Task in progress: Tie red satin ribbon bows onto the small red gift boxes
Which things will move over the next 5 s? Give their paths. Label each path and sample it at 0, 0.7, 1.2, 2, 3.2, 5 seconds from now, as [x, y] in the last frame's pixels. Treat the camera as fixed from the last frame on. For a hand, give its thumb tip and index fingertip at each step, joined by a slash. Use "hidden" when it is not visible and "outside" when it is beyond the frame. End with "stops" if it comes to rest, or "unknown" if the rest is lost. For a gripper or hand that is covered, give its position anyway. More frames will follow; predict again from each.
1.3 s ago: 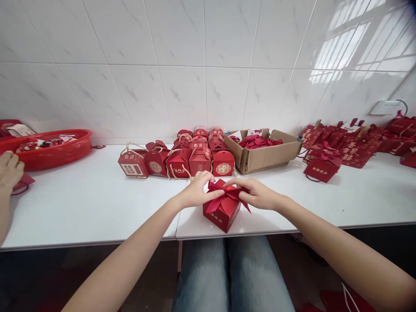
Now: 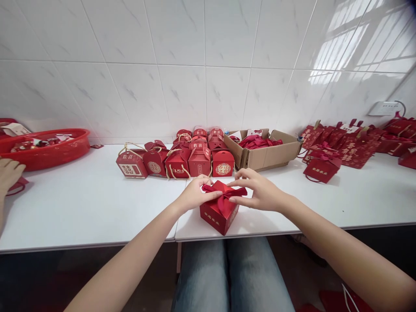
red hexagonal gift box with satin bow: [220, 210] [220, 208] [226, 203] [227, 197] [301, 167] [349, 167]
red gift box with red cord handle: hidden [33, 180] [33, 180] [33, 180] hidden [154, 179]
left hand: [223, 192]/[214, 192] [225, 190]/[224, 189] [226, 193]/[224, 197] [226, 186]/[222, 189] [210, 188]/[207, 183] [163, 184]/[140, 174]
right hand: [231, 201]/[227, 190] [216, 219]/[216, 201] [220, 211]/[214, 212] [218, 247]/[209, 253] [293, 175]/[323, 159] [328, 181]/[350, 184]

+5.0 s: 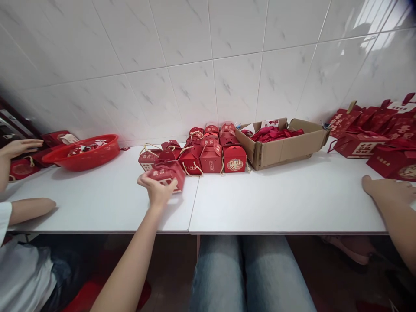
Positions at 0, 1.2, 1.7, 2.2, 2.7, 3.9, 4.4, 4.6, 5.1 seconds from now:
red gift box with red cord handle: [166, 176] [228, 182] [242, 186] [242, 195] [242, 195] [242, 195] [242, 195] [242, 193] [247, 207]
red satin ribbon: hidden hidden hidden [272, 129] [280, 115] [305, 160] [303, 175] [302, 184] [299, 211]
left hand: [176, 180]/[155, 172] [220, 189]/[219, 163] [218, 180]/[229, 167] [218, 176]/[227, 166] [220, 176]/[226, 167] [221, 176]/[229, 169] [224, 172]/[228, 165] [241, 192]/[239, 171] [248, 217]/[250, 188]
right hand: [365, 173]/[397, 178] [312, 154]/[311, 148] unknown

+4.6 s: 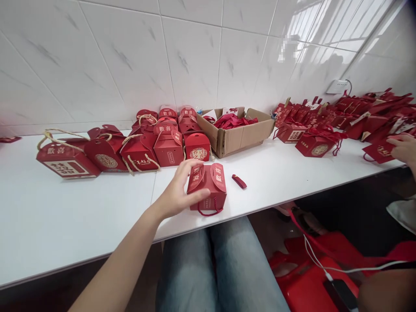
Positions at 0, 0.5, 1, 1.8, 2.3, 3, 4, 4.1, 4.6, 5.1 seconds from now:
red gift box with red cord handle: [207, 187] [214, 201] [215, 203] [217, 202] [213, 203] [210, 206] [210, 206] [210, 206] stops
red satin ribbon: [264, 171] [265, 198] [243, 201] [230, 187] [228, 197] [226, 207] [223, 201] [223, 201] [201, 180] [201, 184]
left hand: [207, 188]/[204, 164] [217, 214]/[216, 182] [210, 200]/[218, 184] [215, 199]/[213, 174] [200, 188]/[203, 171] [199, 199]/[201, 173] [184, 178]/[189, 176] [189, 175]/[192, 184] [130, 157]/[134, 160] unknown

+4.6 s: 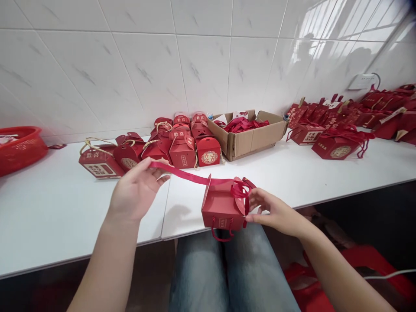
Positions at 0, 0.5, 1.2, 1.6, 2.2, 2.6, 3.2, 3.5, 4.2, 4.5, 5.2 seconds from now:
red gift box with red cord handle: [224, 205] [223, 205] [231, 206] [233, 210] [241, 213] [241, 211] [241, 211] [241, 211] [248, 217] [240, 207] [222, 196]
red satin ribbon: [211, 181] [212, 185] [228, 187] [232, 188] [241, 186] [256, 162] [256, 145] [246, 120] [255, 105] [241, 148] [220, 180]
right hand: [247, 218]/[246, 204] [285, 190]/[288, 201] [296, 142]/[287, 132] [266, 119]/[268, 109] [278, 90]/[272, 91] [269, 76]/[273, 89] [243, 83]/[244, 94] [257, 88]/[251, 114] [269, 90]/[253, 110] [290, 133]/[283, 148] [296, 183]/[302, 193]

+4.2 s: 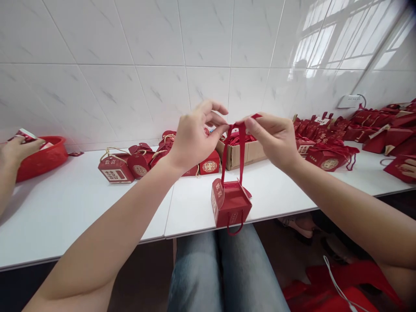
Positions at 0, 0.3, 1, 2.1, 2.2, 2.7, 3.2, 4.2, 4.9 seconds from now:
red gift box with red cord handle: [231, 204] [230, 203] [219, 199] [219, 200] [219, 200] [219, 200] [216, 201] stops
red satin ribbon: [238, 130] [232, 158] [218, 186] [229, 179] [229, 179] [223, 180] [217, 183] stops
left hand: [230, 128]/[226, 117] [195, 158]/[197, 150] [155, 187]/[154, 182] [232, 181]/[226, 172] [232, 175]/[226, 174] [213, 176]/[208, 179] [211, 176]/[195, 188] [214, 187]/[211, 182] [214, 185]/[210, 180]
right hand: [245, 122]/[238, 133] [270, 147]/[267, 159] [285, 190]/[291, 199] [234, 180]/[228, 176] [230, 179]/[228, 175] [221, 178]/[222, 182] [218, 181]/[216, 182] [216, 184]/[219, 175] [216, 186]/[213, 188]

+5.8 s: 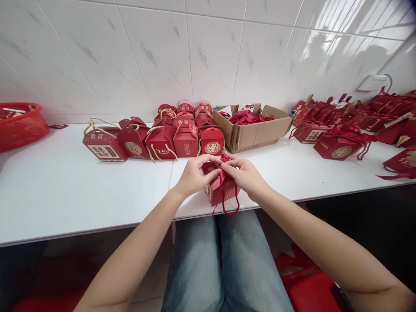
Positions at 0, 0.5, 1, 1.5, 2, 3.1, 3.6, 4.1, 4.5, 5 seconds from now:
red satin ribbon: [223, 166] [223, 170] [221, 166] [215, 169] [220, 169] [224, 167] [223, 169] [221, 168] stops
left hand: [220, 170]/[222, 165] [220, 168]/[223, 169] [214, 163]/[220, 161] [207, 164]/[212, 157] [211, 168]/[214, 167] [226, 169]/[215, 166] [224, 170]/[216, 163] [221, 162]/[212, 170] stops
right hand: [223, 164]/[220, 173] [233, 173]/[234, 165] [229, 163]/[224, 160] [237, 171]/[219, 171] [237, 165]/[230, 168] [229, 165]/[233, 164] [227, 169]/[235, 164] [227, 174]/[232, 167] [226, 171]/[231, 170] [224, 174]/[234, 171]

